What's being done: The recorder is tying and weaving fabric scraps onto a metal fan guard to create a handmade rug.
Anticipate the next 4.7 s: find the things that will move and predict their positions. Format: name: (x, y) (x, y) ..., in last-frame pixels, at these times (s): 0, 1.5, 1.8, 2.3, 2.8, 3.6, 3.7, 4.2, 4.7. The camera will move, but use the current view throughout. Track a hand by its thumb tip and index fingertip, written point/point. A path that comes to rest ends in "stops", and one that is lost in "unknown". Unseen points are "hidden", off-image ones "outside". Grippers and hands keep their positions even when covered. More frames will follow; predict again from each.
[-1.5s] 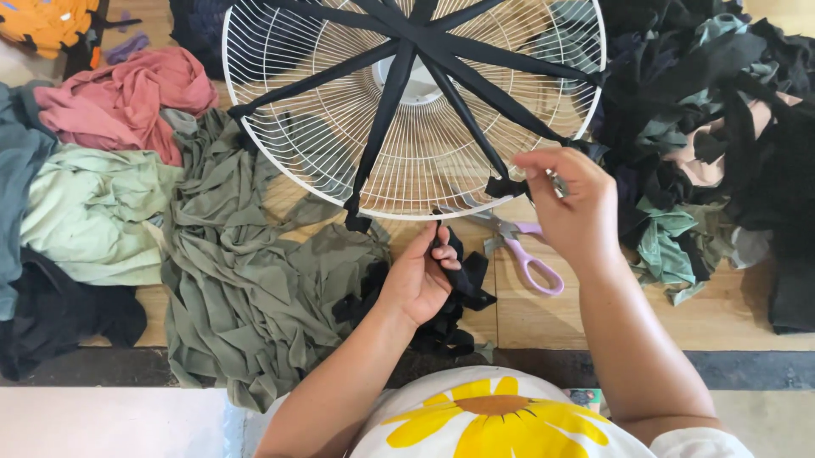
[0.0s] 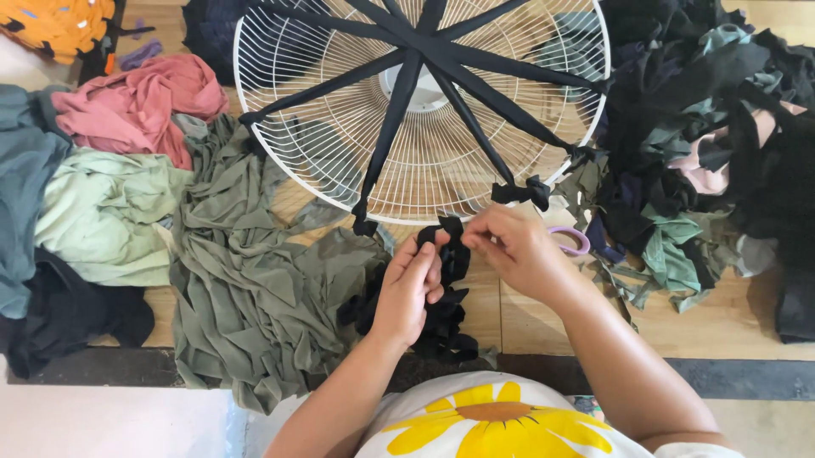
long black fabric strip: (446, 239) (430, 244) (442, 241) (446, 248) (462, 260) (443, 180) (447, 174) (463, 128) (415, 85)
left hand: (429, 245)/(445, 243) (434, 245)/(426, 235) (441, 242)/(437, 232) (445, 255)/(444, 252) (463, 305)/(463, 305) (368, 199)/(393, 207) (379, 194)/(399, 198) (321, 170)/(338, 188) (275, 152)/(294, 147)
right hand: (472, 237)/(472, 232) (449, 248)/(453, 245) (456, 237)/(456, 225) (459, 245)/(461, 233) (466, 208)/(469, 203) (555, 199)/(555, 172) (522, 221)/(514, 200) (555, 170)/(560, 164) (495, 238)/(468, 219)

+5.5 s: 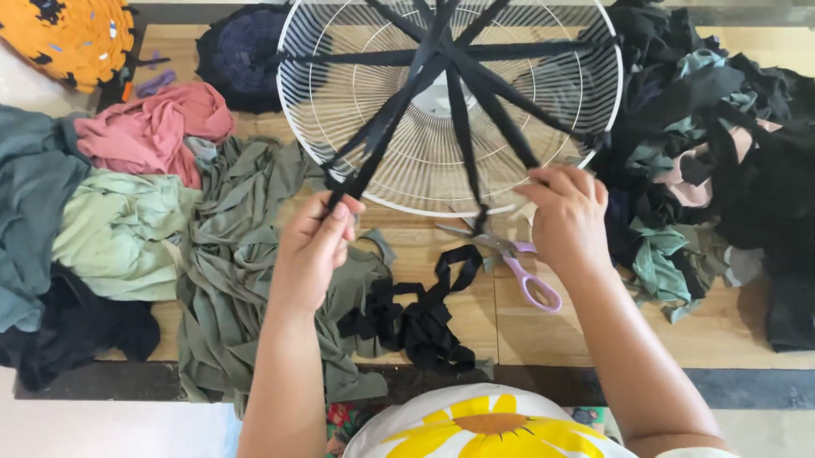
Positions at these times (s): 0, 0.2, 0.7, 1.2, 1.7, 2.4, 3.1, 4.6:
long black fabric strip: (395, 114) (420, 146) (461, 179) (440, 179) (445, 185) (470, 118) (457, 117) (404, 173)
left hand: (342, 208)/(357, 207) (408, 237)/(420, 242) (479, 313)/(492, 313) (463, 307)/(462, 294) (433, 287)/(445, 296) (444, 288)/(448, 282) (460, 296)/(463, 291) (397, 284)/(395, 283)
right hand: (537, 212)/(516, 191) (490, 231)/(472, 197) (488, 233)/(476, 215) (506, 247)/(497, 236) (467, 262)/(464, 242) (477, 278)/(477, 262) (475, 169)/(472, 166) (545, 274)/(542, 256)

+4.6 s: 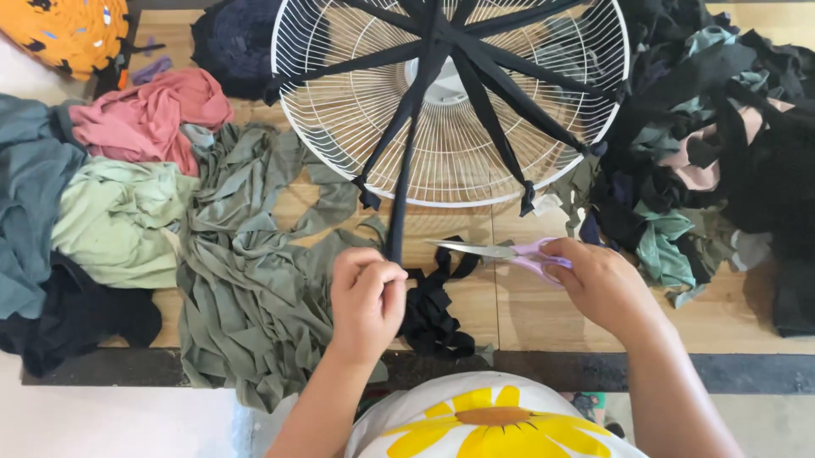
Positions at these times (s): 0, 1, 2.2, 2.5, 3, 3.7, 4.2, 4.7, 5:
purple-handled scissors: (514, 254) (506, 259) (527, 262) (526, 263) (489, 252) (522, 277) (506, 285) (511, 294) (513, 295)
long black fabric strip: (406, 165) (395, 137) (449, 165) (412, 133) (445, 173) (437, 166) (441, 165) (447, 172) (444, 172)
left hand: (399, 278)/(398, 278) (364, 264)/(373, 249) (427, 293)/(423, 255) (396, 264)/(398, 243) (439, 300)/(436, 265) (431, 268)/(433, 227) (428, 279)/(436, 225) (439, 280)/(455, 260) (444, 284)/(462, 269)
right hand: (550, 269)/(547, 250) (521, 288)/(526, 264) (544, 292)/(546, 270) (541, 290)/(544, 271) (502, 283)/(501, 260) (538, 295)/(533, 278) (530, 305)/(522, 290) (540, 319)/(529, 304) (539, 323)/(528, 303)

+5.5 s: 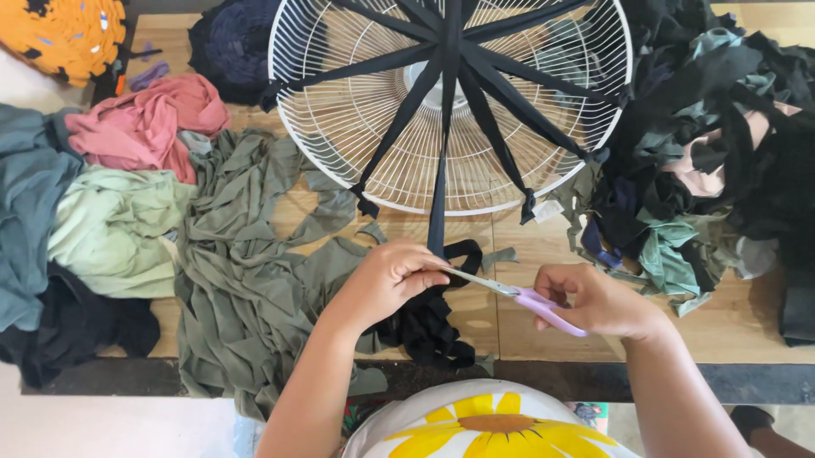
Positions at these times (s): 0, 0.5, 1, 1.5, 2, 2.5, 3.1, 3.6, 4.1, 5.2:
purple-handled scissors: (516, 294) (517, 280) (527, 262) (519, 243) stops
long black fabric strip: (441, 172) (453, 174) (444, 159) (406, 102) (431, 78) (434, 60) (439, 58) (428, 116) (424, 135) (442, 169)
left hand: (442, 284)/(451, 269) (457, 294)/(461, 280) (448, 274)/(456, 258) (417, 203)/(414, 178) (461, 155)/(461, 149) (464, 126)/(468, 89) (443, 79)/(436, 88) (441, 190)/(432, 183) (428, 270)/(432, 247) (458, 306)/(474, 288)
right hand: (536, 318)/(540, 309) (533, 317)/(530, 295) (546, 267)/(538, 231) (474, 92)/(478, 101) (459, 8)/(456, 8) (464, 14)/(457, 15) (455, 41)/(448, 43) (476, 47)/(466, 41) (450, 212)/(438, 197) (458, 226)/(461, 215)

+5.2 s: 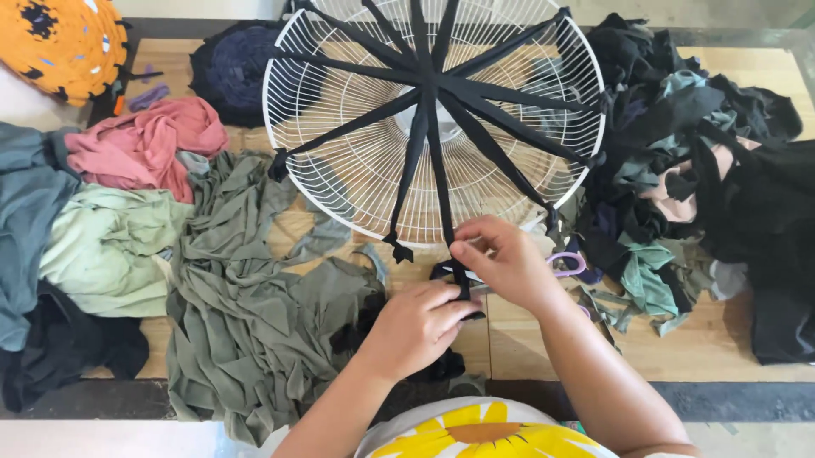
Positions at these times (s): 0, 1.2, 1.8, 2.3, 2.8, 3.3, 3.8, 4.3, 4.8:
long black fabric strip: (442, 191) (465, 210) (456, 180) (460, 171) (451, 151) (429, 57) (416, 79) (423, 84) (448, 150)
left hand: (457, 325)/(473, 307) (456, 157)/(469, 150) (431, 54)/(419, 55) (428, 18)/(423, 36) (432, 40)/(427, 44) (459, 49)/(456, 43) (435, 109)/(440, 113) (438, 107)/(447, 118) (471, 242)/(470, 243)
right hand: (457, 246)/(459, 235) (472, 271)/(481, 274) (474, 273)/(475, 271) (478, 268)/(471, 266) (479, 260)/(476, 258) (455, 0)/(456, 3) (443, 67)/(447, 75) (439, 56)/(443, 61) (464, 158)/(458, 136)

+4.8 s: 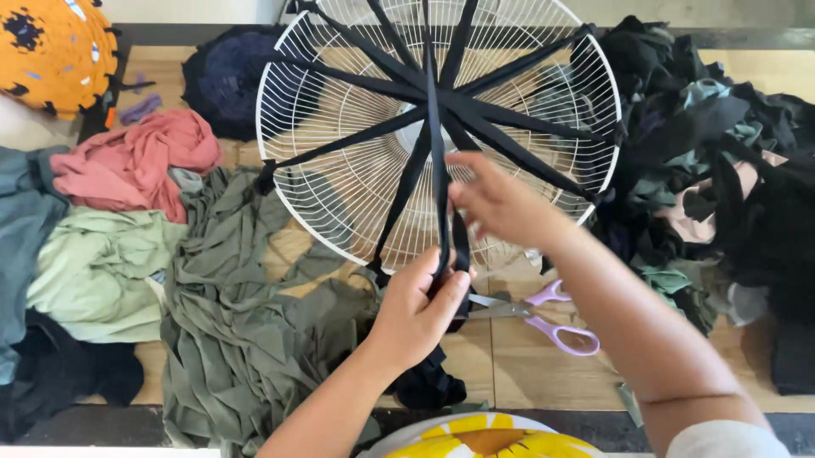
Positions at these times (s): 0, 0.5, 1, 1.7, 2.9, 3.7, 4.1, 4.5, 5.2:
long black fabric strip: (439, 184) (429, 200) (425, 195) (430, 191) (451, 210) (446, 206) (490, 174) (505, 181) (496, 181)
left hand: (465, 279)/(463, 280) (419, 246)/(411, 261) (445, 245)/(421, 248) (445, 239)/(440, 251) (467, 310)/(457, 302) (470, 324)/(466, 309) (466, 329)/(466, 284) (477, 324)/(465, 260) (465, 277)/(459, 257)
right hand: (458, 188)/(452, 164) (457, 325)/(448, 319) (462, 180)/(455, 180) (464, 181)/(457, 173) (473, 345)/(474, 333) (451, 239)/(459, 224) (509, 226)/(511, 185) (520, 218)/(534, 190) (515, 226)/(515, 227)

